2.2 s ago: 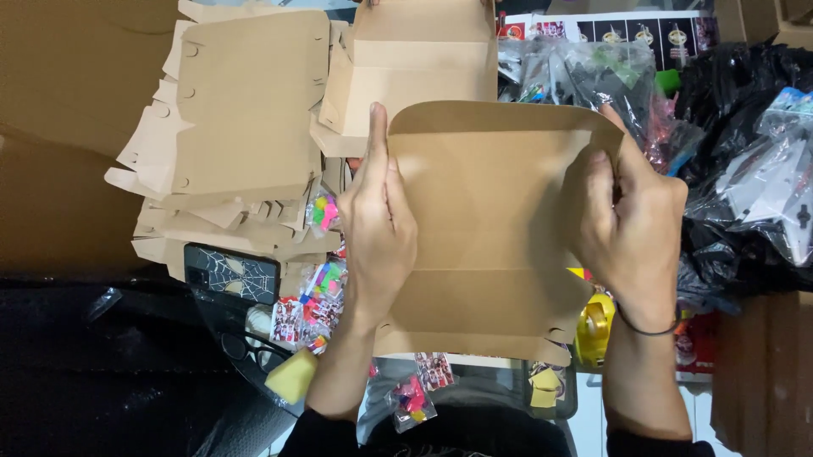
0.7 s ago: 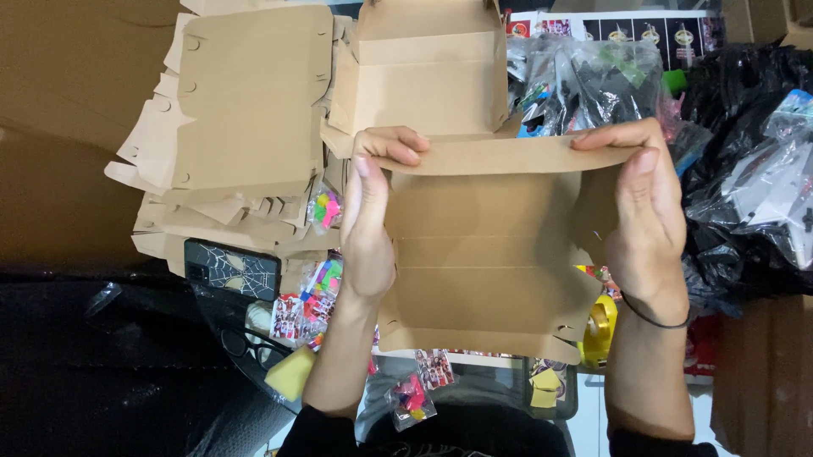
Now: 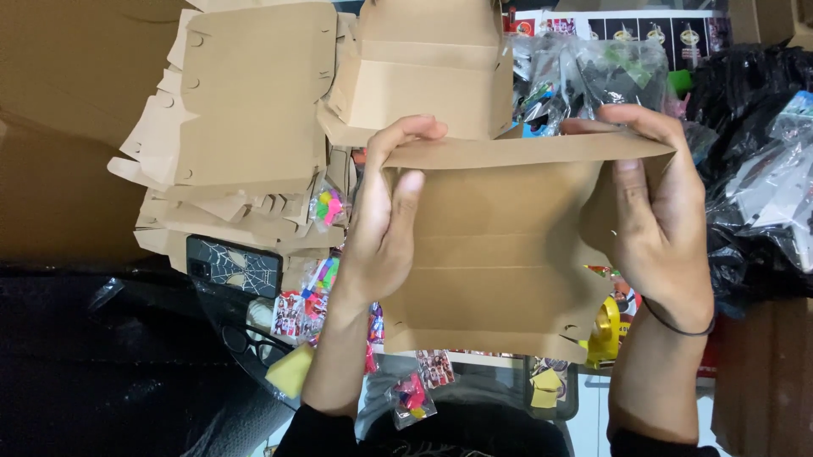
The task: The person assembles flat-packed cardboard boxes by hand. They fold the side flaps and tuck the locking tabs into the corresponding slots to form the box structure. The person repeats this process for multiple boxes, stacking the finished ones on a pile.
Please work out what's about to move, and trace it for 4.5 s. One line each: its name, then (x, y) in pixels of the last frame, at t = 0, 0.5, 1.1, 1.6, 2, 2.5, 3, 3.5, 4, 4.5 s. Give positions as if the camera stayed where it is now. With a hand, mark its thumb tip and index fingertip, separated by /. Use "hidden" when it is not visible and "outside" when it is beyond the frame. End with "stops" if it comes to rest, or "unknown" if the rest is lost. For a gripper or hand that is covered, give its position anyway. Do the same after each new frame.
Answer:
brown cardboard box with hinged lid: (495, 245) (497, 244) (493, 244) (456, 220) (448, 216) (457, 210) (467, 204) (472, 202) (488, 225) (491, 223)
left hand: (411, 169)/(426, 126) (394, 163)/(426, 133) (379, 158)/(425, 149) (304, 128)/(353, 122) (294, 129)/(337, 124) (294, 141)/(340, 130) (350, 213)/(341, 218) (544, 211)/(535, 209) (517, 207)/(532, 210) (522, 200)/(534, 208)
right hand: (625, 152)/(606, 117) (628, 151)/(613, 114) (614, 150)/(596, 127) (569, 250)/(562, 178) (560, 234)/(564, 207) (574, 174)/(601, 173) (571, 168)/(571, 179) (576, 186)/(573, 182) (571, 181)/(560, 180) (562, 182)/(554, 185)

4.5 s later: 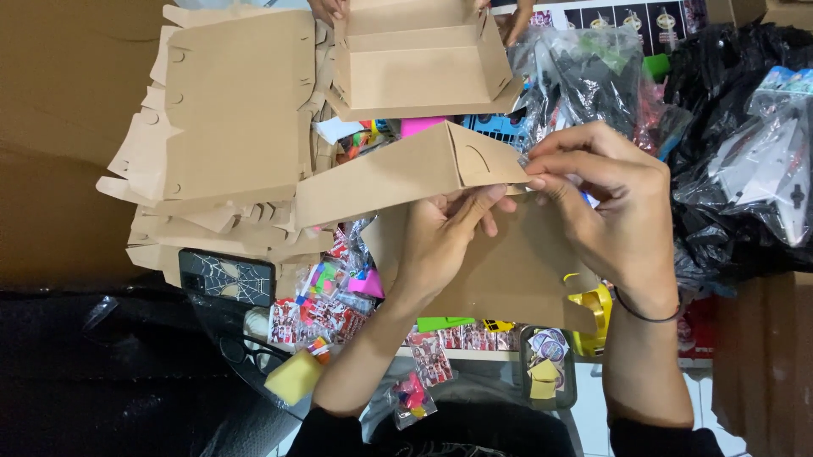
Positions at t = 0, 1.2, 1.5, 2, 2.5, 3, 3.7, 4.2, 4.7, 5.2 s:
brown cardboard box with hinged lid: (467, 213) (464, 213) (467, 206) (468, 218) (465, 217) (459, 220) (452, 226) (423, 223) (354, 223) (364, 252)
left hand: (497, 189)/(511, 196) (499, 186)/(508, 182) (514, 198)/(513, 173) (519, 201)/(520, 187) (514, 201)/(512, 179) (509, 198)/(515, 205) (510, 206)/(511, 200) (458, 212)/(448, 187) (301, 217)/(309, 230) (257, 229)/(275, 215)
right hand: (532, 167)/(525, 171) (521, 176)/(520, 172) (526, 173)/(534, 169) (526, 189)/(519, 183) (524, 200)/(518, 186) (515, 197)/(526, 148) (521, 191)/(524, 160) (522, 190)/(515, 152) (497, 225)/(470, 139) (497, 275)/(510, 105)

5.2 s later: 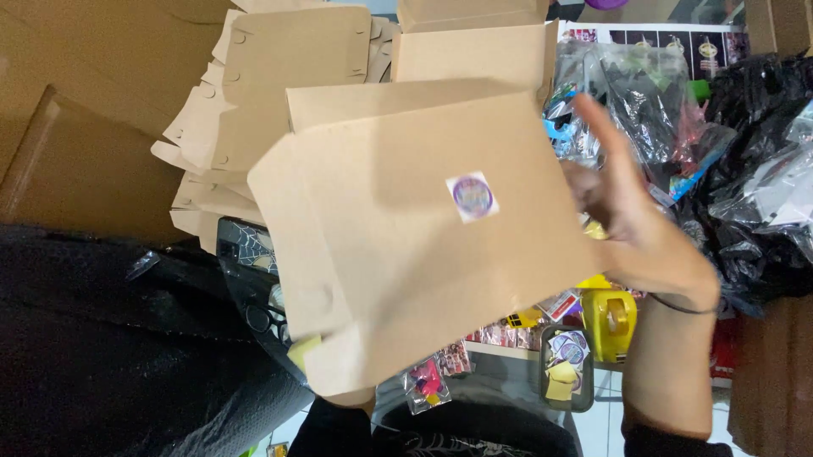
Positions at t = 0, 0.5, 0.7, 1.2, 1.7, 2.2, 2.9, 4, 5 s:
brown cardboard box with hinged lid: (419, 222) (567, 120) (581, 134) (514, 130) (489, 145) (492, 147) (479, 151) (480, 166) (485, 172)
left hand: (317, 194)/(334, 183) (429, 146)/(423, 99) (533, 192)/(533, 154) (574, 257)/(545, 217) (588, 275)/(557, 243) (580, 254)/(583, 191) (590, 244)/(575, 180) (557, 185)/(545, 177) (560, 186)/(561, 182)
right hand: (551, 250)/(578, 96) (759, 203)/(737, 202) outside/(764, 178) (636, 134)/(619, 156) (604, 160)/(628, 110) (600, 158)/(593, 170) (578, 163)/(576, 159) (577, 158)/(596, 121) (580, 155)/(610, 120)

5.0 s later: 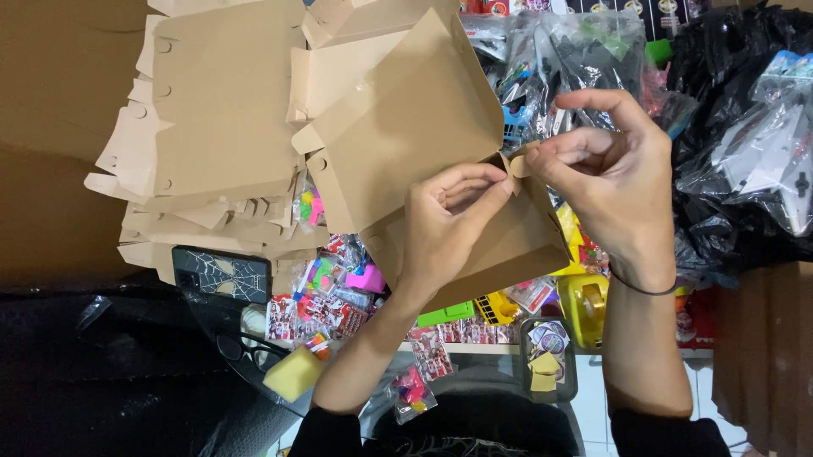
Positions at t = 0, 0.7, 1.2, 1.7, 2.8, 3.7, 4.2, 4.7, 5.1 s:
left hand: (510, 186)/(511, 180) (510, 189)/(512, 184) (505, 184)/(507, 184) (505, 184)/(509, 182) (511, 189)/(511, 184) (507, 185)/(506, 183) (515, 192)/(518, 187) (518, 188)/(509, 178) (522, 188)/(504, 153)
right hand: (528, 150)/(556, 107) (534, 153)/(561, 114) (533, 151)/(565, 116) (537, 143)/(570, 109) (536, 148)/(575, 117) (520, 165)/(550, 122) (522, 165)/(553, 128) (519, 167)/(542, 126) (529, 157)/(530, 133)

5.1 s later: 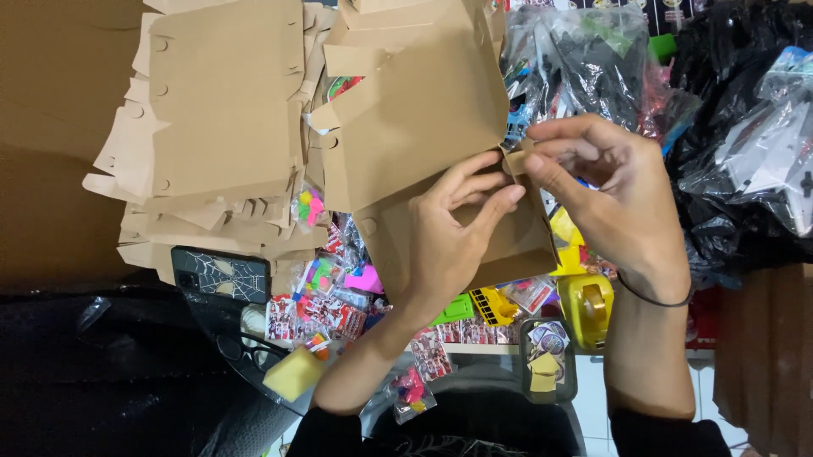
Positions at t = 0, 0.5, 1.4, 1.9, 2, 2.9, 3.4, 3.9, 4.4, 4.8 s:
brown cardboard box with hinged lid: (426, 168) (428, 171) (419, 187) (411, 205) (409, 206) (431, 207) (465, 226) (454, 225) (448, 233) (446, 232)
left hand: (519, 192)/(501, 156) (513, 188)/(506, 157) (503, 205)/(504, 170) (389, 172)/(387, 177) (310, 150)/(301, 152) (310, 147)/(306, 114) (298, 161)/(314, 100) (328, 176)/(323, 100) (344, 152)/(341, 177) (346, 154)/(357, 126)
right hand: (526, 161)/(527, 136) (518, 160)/(518, 140) (506, 187)/(506, 169) (482, 192)/(495, 179) (467, 204)/(488, 186) (533, 207)/(549, 220) (587, 137)/(578, 77) (609, 119)/(606, 89) (587, 113)/(601, 109) (571, 110)/(589, 99)

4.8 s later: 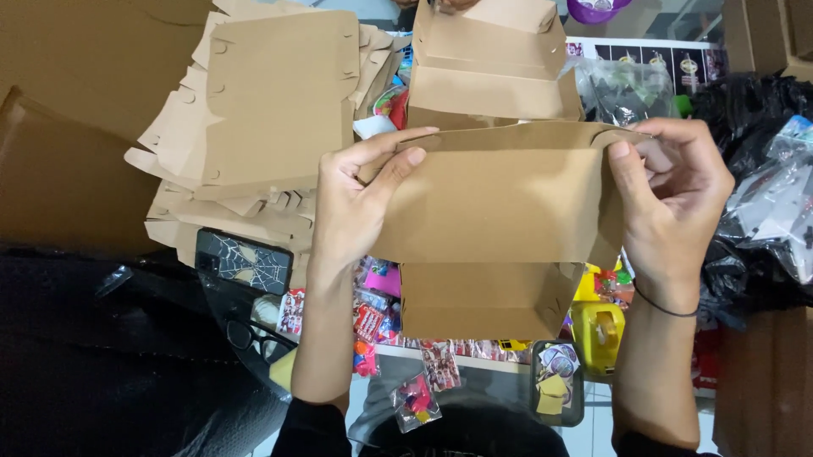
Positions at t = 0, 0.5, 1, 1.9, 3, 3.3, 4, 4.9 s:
brown cardboard box with hinged lid: (495, 235) (503, 243) (506, 260) (501, 237) (502, 240) (502, 241) (492, 234) (493, 247)
left hand: (423, 150)/(432, 129) (424, 176)/(454, 164) (442, 206)/(482, 204) (423, 150)/(425, 170) (427, 166)/(446, 159) (395, 181)/(441, 171) (394, 153)/(389, 133) (534, 183)/(540, 182)
right hand: (619, 141)/(636, 133) (591, 180)/(608, 143) (578, 188)/(581, 192) (722, 169)/(706, 160) (617, 148)/(629, 138) (617, 159)/(626, 144) (592, 167)/(618, 133) (580, 185)/(598, 204)

